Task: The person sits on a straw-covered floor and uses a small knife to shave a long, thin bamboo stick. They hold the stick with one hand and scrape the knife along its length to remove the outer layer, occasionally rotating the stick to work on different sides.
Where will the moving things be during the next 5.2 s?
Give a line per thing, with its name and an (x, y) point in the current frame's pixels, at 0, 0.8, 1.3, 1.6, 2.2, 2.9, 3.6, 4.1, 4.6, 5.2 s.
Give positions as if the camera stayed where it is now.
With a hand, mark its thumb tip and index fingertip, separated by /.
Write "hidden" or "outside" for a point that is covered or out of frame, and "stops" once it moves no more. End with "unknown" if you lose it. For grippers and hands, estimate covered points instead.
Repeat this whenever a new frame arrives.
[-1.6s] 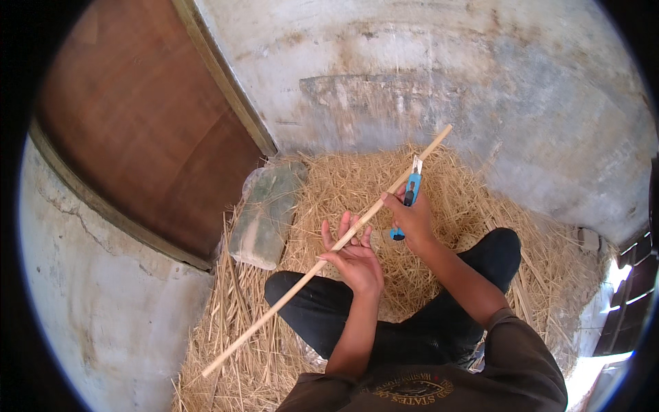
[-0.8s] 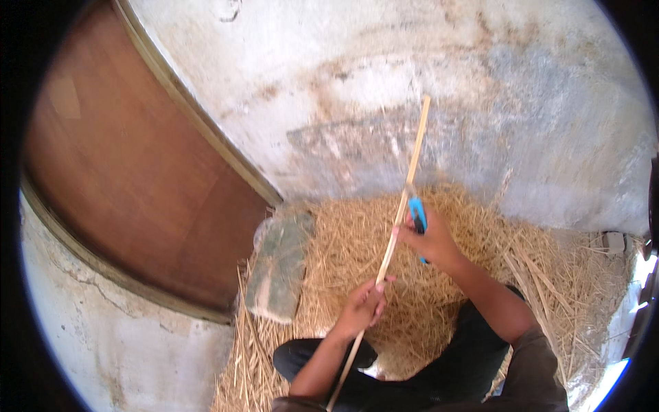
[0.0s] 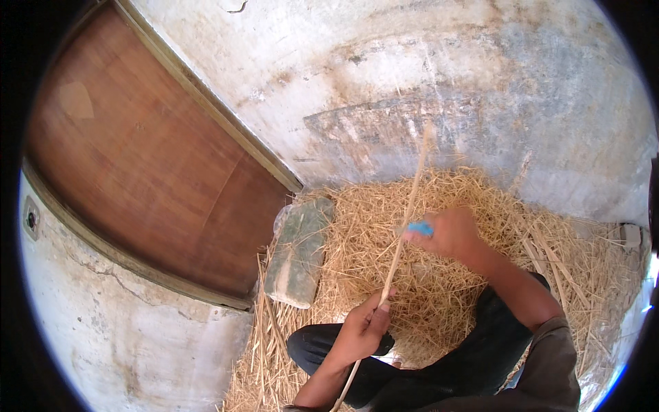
long thin bamboo stick: (392, 270) (383, 301) (389, 302) (396, 312) (396, 301) (388, 281) (394, 290) (411, 303) (387, 294) (414, 290)
small blue utility knife: (420, 229) (402, 281) (418, 235) (434, 201) (484, 179) (405, 278) (422, 229) (441, 205) (443, 236) (441, 216)
left hand: (387, 306)/(395, 290) (387, 331)/(391, 314) (384, 352)/(390, 336) (382, 372)/(390, 354) (385, 357)/(397, 346) (390, 310)/(401, 305) (392, 325)/(402, 312) (395, 366)/(405, 351) (378, 329)/(394, 325) (398, 326)/(411, 335)
right hand: (402, 249)/(433, 239) (392, 297)/(423, 276) (403, 254)/(432, 242) (421, 214)/(451, 210) (466, 176)/(491, 197) (397, 301)/(427, 271) (408, 249)/(438, 240) (428, 211)/(459, 217) (427, 241)/(460, 245) (418, 251)/(449, 245)

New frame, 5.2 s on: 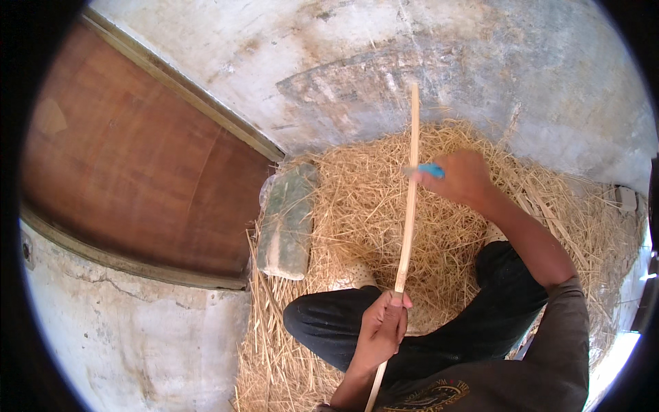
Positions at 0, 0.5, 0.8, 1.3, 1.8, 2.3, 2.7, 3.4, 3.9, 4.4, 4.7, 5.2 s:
long thin bamboo stick: (406, 253) (400, 256) (386, 250) (385, 260) (381, 257) (384, 262) (419, 285) (372, 266) (377, 264) (393, 279) (405, 285) (363, 265)
small blue utility knife: (429, 170) (422, 181) (406, 233) (410, 226) (409, 218) (403, 246) (462, 124) (399, 215) (395, 265) (421, 172) (445, 134) (396, 255)
left hand: (392, 295)/(407, 304) (392, 299)/(405, 306) (381, 288)/(396, 295) (372, 317)/(389, 325) (371, 294)/(381, 304) (375, 298)/(387, 311) (393, 345)/(401, 359) (362, 307)/(374, 319) (368, 307)/(380, 320) (378, 328)/(391, 341) (384, 350)/(393, 361) (358, 303)/(371, 313)
right hand: (407, 210)/(441, 201) (397, 249)/(433, 231) (395, 254)/(427, 227) (400, 240)/(429, 224) (394, 243)/(427, 227) (393, 261)/(422, 234) (446, 121)/(472, 139) (380, 251)/(417, 233) (386, 277)/(419, 253) (407, 180)/(441, 177) (432, 132)/(460, 144) (386, 264)/(423, 246)

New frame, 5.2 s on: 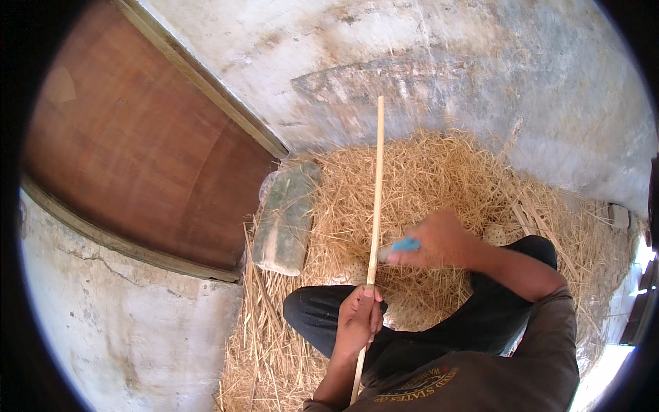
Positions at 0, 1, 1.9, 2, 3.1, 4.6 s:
long thin bamboo stick: (374, 251) (410, 273) (384, 255) (386, 258) (404, 283) (381, 268)
small blue utility knife: (405, 245) (480, 133) (405, 256) (409, 242) (444, 144) (398, 266)
left hand: (367, 289)/(379, 299) (391, 330)/(401, 340) (373, 286)/(384, 307) (374, 287)/(384, 308) (384, 339)/(388, 358) (373, 305)/(381, 323)
right hand: (395, 252)/(429, 238) (460, 125)/(479, 153) (396, 270)/(424, 252) (396, 266)/(424, 250) (426, 147)/(452, 160) (388, 273)/(417, 253)

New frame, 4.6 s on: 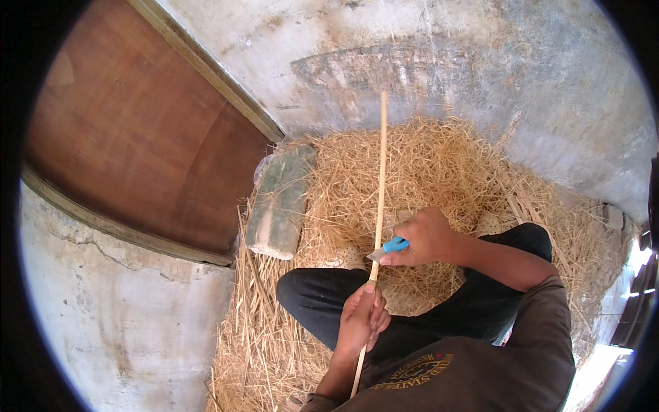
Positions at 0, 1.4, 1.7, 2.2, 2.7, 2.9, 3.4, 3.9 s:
long thin bamboo stick: (378, 245) (374, 237) (376, 240) (378, 242) (397, 248) (381, 250) (383, 256) (422, 260)
small blue utility knife: (394, 245) (398, 231) (395, 227) (397, 227) (427, 151) (401, 215) (417, 166) hidden
left hand: (369, 283)/(377, 302) (372, 270)/(385, 274) (373, 277)/(386, 282) (375, 276)/(389, 284) (387, 297)/(398, 306) (376, 300)/(387, 305) (380, 307)/(390, 311) (395, 339)/(403, 344)
right hand: (385, 251)/(413, 232) (386, 246)/(414, 228) (384, 240)/(414, 225) (387, 249)/(416, 223) (402, 174)/(428, 178) (389, 231)/(414, 215) (402, 179)/(434, 174) (473, 101)/(492, 127)

